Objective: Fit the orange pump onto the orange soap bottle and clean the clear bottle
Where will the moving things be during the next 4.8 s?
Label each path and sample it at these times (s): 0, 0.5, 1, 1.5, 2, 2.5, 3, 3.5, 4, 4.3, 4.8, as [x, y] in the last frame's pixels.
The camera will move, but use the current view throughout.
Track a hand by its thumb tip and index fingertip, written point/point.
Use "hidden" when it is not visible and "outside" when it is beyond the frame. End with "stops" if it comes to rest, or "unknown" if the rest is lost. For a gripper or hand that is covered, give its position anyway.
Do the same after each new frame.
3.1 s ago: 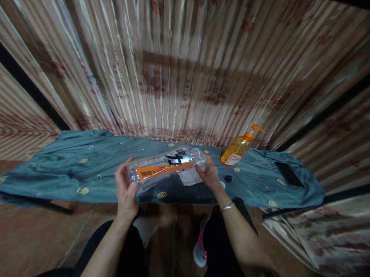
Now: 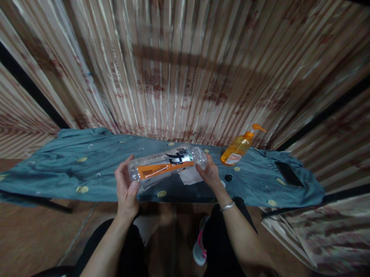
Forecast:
left hand: [137, 181]/[130, 163] [137, 181]/[130, 163] [136, 182]/[130, 162] [144, 186]/[131, 161] [157, 183]/[132, 161] stops

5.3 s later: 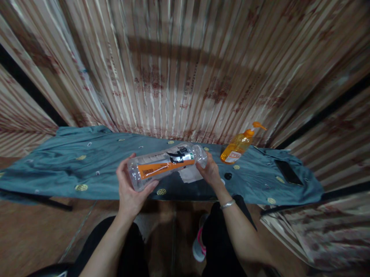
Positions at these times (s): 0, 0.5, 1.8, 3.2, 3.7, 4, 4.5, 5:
left hand: [158, 181]/[131, 159] [158, 180]/[131, 159] [158, 182]/[131, 161] [158, 185]/[130, 166] stops

